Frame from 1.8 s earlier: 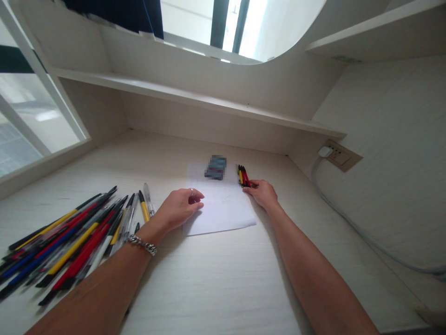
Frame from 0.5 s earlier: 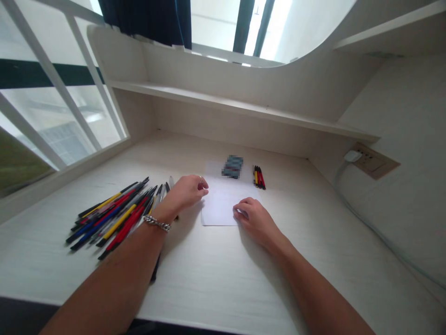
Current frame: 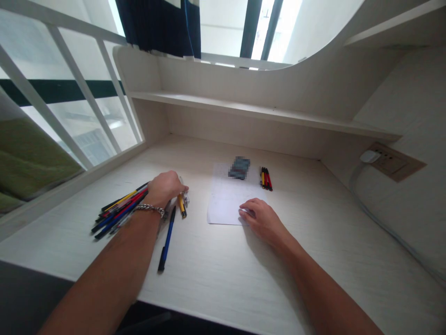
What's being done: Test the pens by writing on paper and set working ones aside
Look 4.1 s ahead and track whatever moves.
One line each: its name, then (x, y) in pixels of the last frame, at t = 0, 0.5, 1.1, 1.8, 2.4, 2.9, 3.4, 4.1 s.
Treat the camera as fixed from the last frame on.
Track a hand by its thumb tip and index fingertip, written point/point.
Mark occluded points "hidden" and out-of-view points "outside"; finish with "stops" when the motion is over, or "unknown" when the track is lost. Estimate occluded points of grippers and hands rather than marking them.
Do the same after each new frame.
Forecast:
clear retractable pen: (184, 191) (207, 192) (238, 194) (233, 198) (231, 198) (236, 195) stops
clear pen front barrel: (180, 180) (209, 186) (245, 195) (243, 200) (239, 200) (243, 198) stops
right hand: (243, 211)/(239, 209) (243, 211)/(239, 209) (263, 199)/(259, 199) (259, 200)/(255, 199) (245, 202)/(242, 199) (246, 202)/(246, 197) (247, 196)/(247, 206) (247, 196)/(245, 195)

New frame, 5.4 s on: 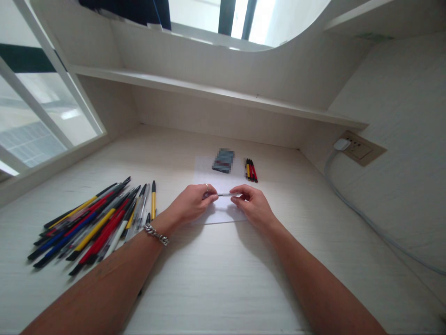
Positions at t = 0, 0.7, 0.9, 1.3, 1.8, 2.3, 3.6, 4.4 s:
clear retractable pen: (218, 195) (216, 194) (211, 193) (207, 191) (204, 191) (206, 190) (206, 192) (202, 189)
clear pen front barrel: (229, 195) (230, 194) (237, 192) (245, 190) (226, 184) stops
thin black ink refill: hidden hidden (221, 192) (217, 189) (213, 188) (216, 188) (215, 190) (230, 188)
left hand: (217, 197)/(218, 198) (213, 198)/(224, 193) (211, 196)/(220, 194) (206, 192)/(212, 192) (204, 192)/(210, 192) (204, 192)/(211, 192) (206, 193)/(213, 193) (203, 190)/(209, 186)
right hand: (231, 198)/(229, 192) (234, 195)/(233, 192) (238, 194)/(236, 190) (245, 192)/(244, 187) (230, 185)/(228, 183) (228, 190)/(225, 185) (225, 190)/(221, 188) (241, 187)/(237, 189)

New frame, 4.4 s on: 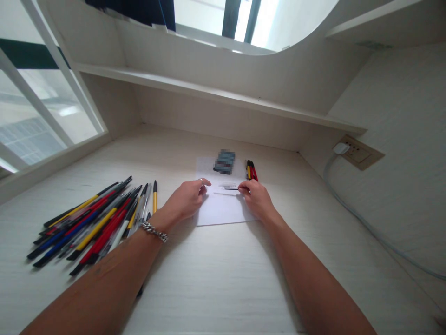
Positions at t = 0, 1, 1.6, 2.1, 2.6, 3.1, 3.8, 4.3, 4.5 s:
clear retractable pen: (204, 190) (215, 197) (217, 199) (213, 195) (210, 196) (213, 194) (209, 195) (212, 194) (215, 195)
small black pen plunger: hidden hidden hidden (220, 196) (226, 193) stops
left hand: (205, 191)/(211, 187) (218, 200)/(223, 196) (217, 200)/(220, 199) (213, 198)/(220, 195) (213, 198)/(216, 195) (213, 198)/(218, 193) (211, 197)/(216, 194) (209, 197)/(219, 189) (215, 196)/(222, 188)
right hand: (242, 189)/(238, 190) (218, 188)/(217, 197) (218, 195)/(217, 196) (218, 198)/(219, 194) (233, 194)/(227, 189) (224, 188)/(220, 191) (227, 196)/(224, 192) (231, 194)/(225, 190) (223, 197)/(219, 193)

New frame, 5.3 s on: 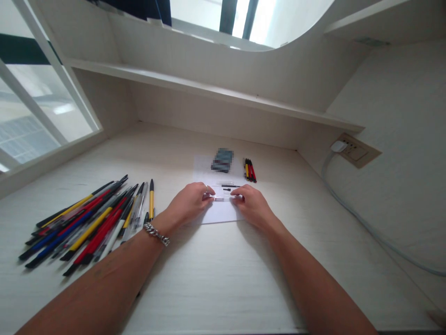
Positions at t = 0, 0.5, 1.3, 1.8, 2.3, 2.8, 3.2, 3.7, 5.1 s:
clear retractable pen: (217, 198) (217, 198) (214, 191) (217, 191) (219, 192) (219, 189) (219, 185) (217, 183) (220, 193)
left hand: (214, 198)/(215, 196) (210, 194)/(213, 192) (215, 194)/(218, 190) (215, 195)/(218, 192) (216, 197)/(221, 194) (218, 195)/(220, 191) (217, 192)/(218, 188) (219, 189)/(216, 185) (216, 198)/(223, 193)
right hand: (236, 198)/(231, 196) (237, 197)/(233, 195) (233, 193)/(227, 191) (233, 191)/(230, 192) (231, 193)/(226, 192) (233, 188)/(228, 186) (231, 192)/(227, 189) (235, 190)/(233, 191) (229, 192)/(226, 190)

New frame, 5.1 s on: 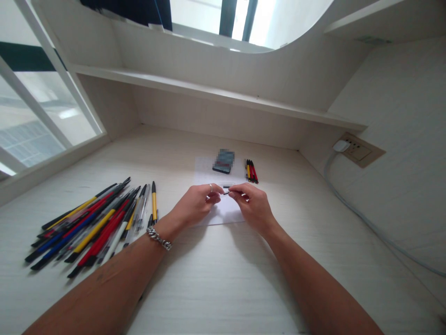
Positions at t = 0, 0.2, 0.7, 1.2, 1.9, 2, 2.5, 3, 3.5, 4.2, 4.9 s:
clear retractable pen: (221, 195) (221, 192) (217, 182) (216, 184) (215, 189) (217, 191) (215, 196) (216, 196) (210, 189) (210, 190) (210, 193)
thin black ink refill: (229, 186) (229, 186) (229, 186) (233, 194) (237, 189) (236, 190) (225, 196) (226, 196) (221, 181) (221, 183) (225, 189)
left hand: (217, 199)/(224, 195) (219, 197)/(224, 193) (218, 189)/(217, 184) (214, 190)/(216, 186) (212, 193)/(216, 189) (212, 194)/(217, 191) (216, 199)/(221, 197) (217, 200)/(221, 197) (212, 191)/(214, 188) (211, 192)/(214, 190) (212, 194)/(215, 192)
right hand: (231, 193)/(227, 191) (232, 190)/(229, 186) (236, 189)/(232, 186) (239, 193)/(237, 195) (244, 190)/(240, 191) (242, 191)/(237, 192) (232, 194)/(229, 189) (230, 191)/(230, 188) (237, 189)/(234, 189) (229, 187)/(227, 187) (247, 187)/(242, 186)

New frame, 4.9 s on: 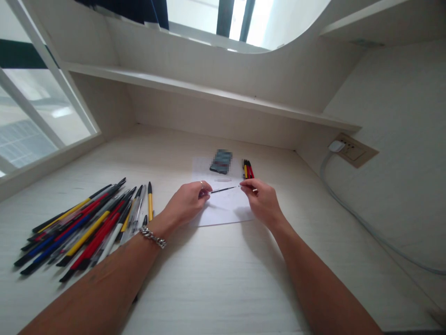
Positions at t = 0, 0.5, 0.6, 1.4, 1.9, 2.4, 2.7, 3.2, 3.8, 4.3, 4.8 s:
clear pen front barrel: (224, 181) (224, 181) (224, 181) (224, 181) (224, 181) (222, 182) (231, 184) (240, 188) (235, 189) (229, 192) (224, 195)
right hand: (244, 188)/(240, 186) (242, 190)/(238, 189) (242, 190)/(238, 189) (235, 194)/(231, 192) (232, 182)/(227, 178) (232, 187)/(229, 184) (241, 187)/(237, 185) (250, 189)/(245, 186) (247, 191)/(242, 188) (243, 193)/(237, 191) (239, 196)/(234, 194)

